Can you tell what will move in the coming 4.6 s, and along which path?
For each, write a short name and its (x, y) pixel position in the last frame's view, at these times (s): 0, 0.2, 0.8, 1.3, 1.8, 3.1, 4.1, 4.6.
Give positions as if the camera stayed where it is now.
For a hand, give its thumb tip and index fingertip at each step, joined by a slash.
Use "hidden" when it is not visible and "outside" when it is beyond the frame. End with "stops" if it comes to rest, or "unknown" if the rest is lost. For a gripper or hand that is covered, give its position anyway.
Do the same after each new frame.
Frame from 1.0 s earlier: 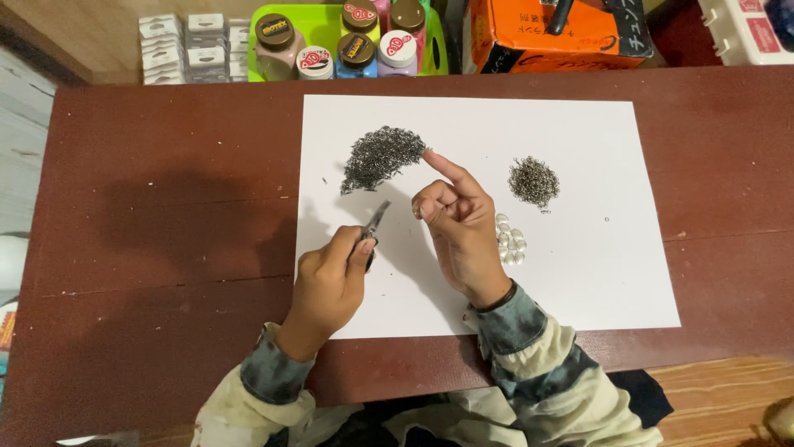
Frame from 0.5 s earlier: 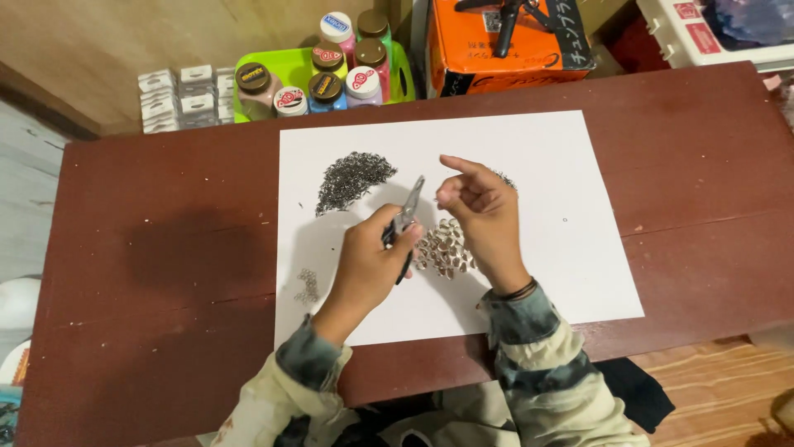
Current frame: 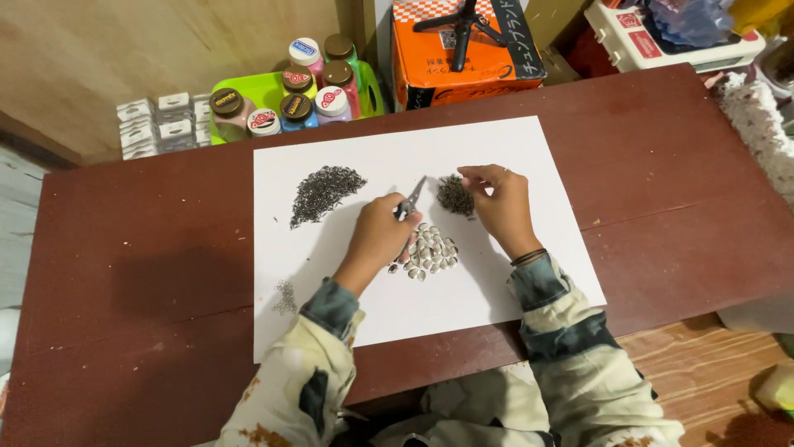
black-handled needle-nose pliers: (406, 209) (328, 207) (216, 236) stops
left hand: (417, 218)/(416, 219) (344, 210)/(345, 206) (225, 232)/(231, 231) stops
right hand: (466, 182)/(459, 172) (443, 188)/(437, 175) (335, 211)/(330, 195) (341, 196)/(335, 195) (312, 245)/(303, 245) (291, 305)/(292, 305) (299, 307)/(298, 307) (299, 301)/(299, 303)

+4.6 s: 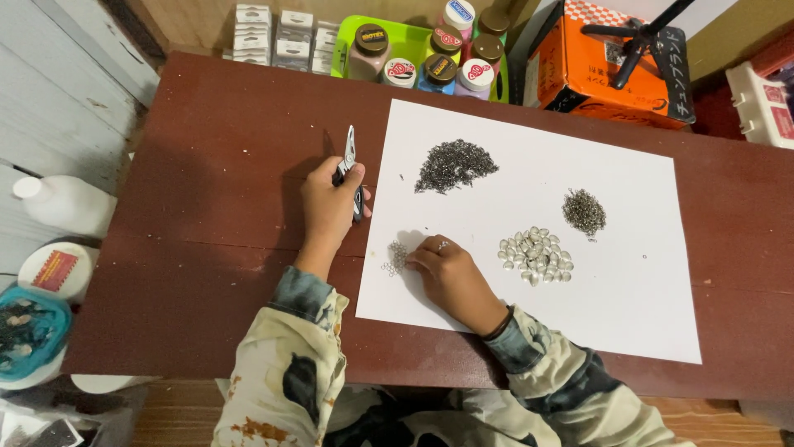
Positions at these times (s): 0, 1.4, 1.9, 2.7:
black-handled needle-nose pliers: (349, 168) (459, 246) stops
left hand: (361, 169)/(363, 169) (455, 253)/(462, 253) (455, 252)/(463, 249) (456, 257)/(457, 264)
right hand: (413, 262)/(412, 264) (486, 211)/(487, 219) (488, 215)/(489, 223) (488, 222)/(488, 222)

